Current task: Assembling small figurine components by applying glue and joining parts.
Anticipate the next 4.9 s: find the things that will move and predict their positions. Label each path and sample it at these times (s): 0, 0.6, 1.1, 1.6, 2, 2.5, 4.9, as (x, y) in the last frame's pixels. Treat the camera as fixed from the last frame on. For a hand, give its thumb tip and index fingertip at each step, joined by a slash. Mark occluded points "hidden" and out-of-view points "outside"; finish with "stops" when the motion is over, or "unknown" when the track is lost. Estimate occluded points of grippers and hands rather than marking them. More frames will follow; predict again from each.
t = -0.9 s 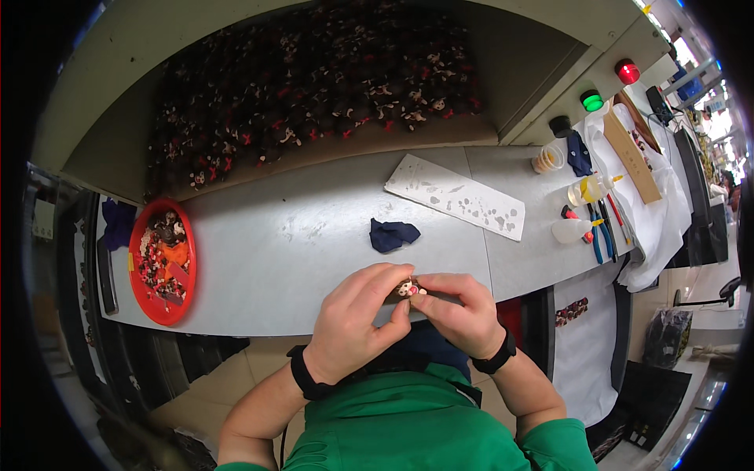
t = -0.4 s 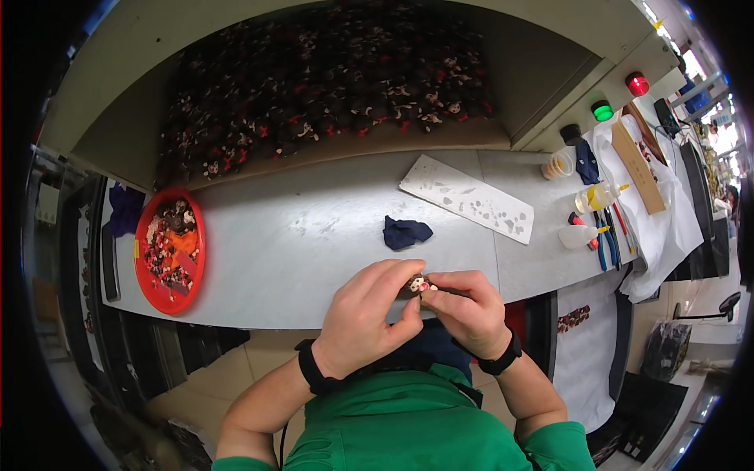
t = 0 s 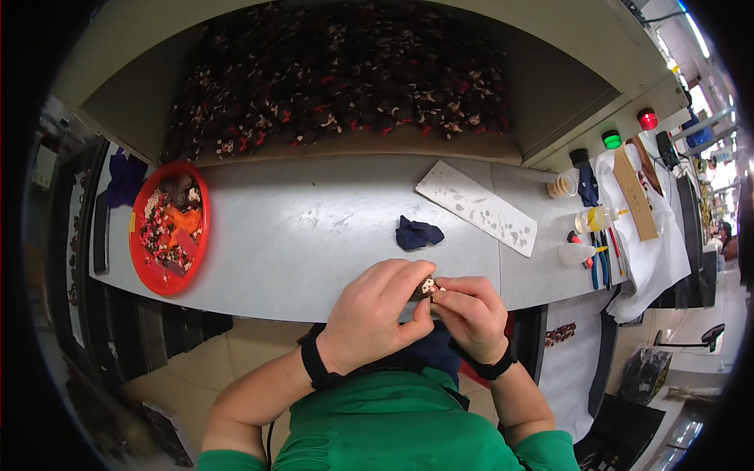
right hand: (429, 304)/(436, 293) (428, 301)/(439, 291) (430, 302)/(441, 290) (428, 302)/(447, 283) stops

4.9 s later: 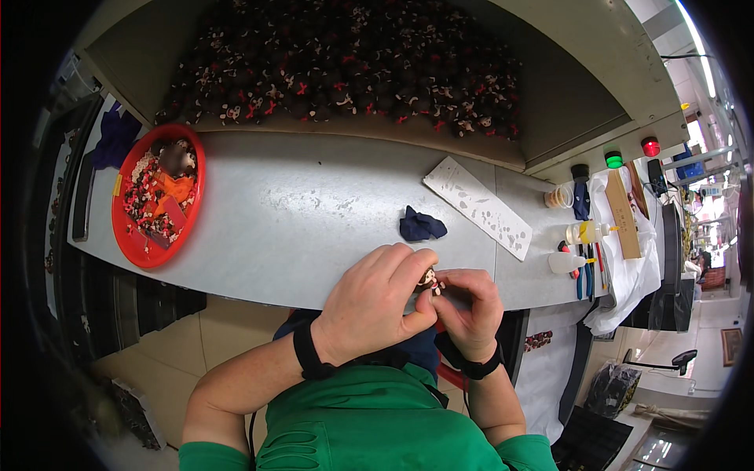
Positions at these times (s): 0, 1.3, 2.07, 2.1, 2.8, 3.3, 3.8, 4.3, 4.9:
left hand: (423, 294)/(432, 262) (425, 293)/(438, 244) (422, 278)/(441, 249) (421, 278)/(441, 249) (430, 278)/(443, 257) (432, 276)/(440, 259) (432, 277)/(436, 259) (435, 285)/(433, 258) (424, 279)/(445, 258)

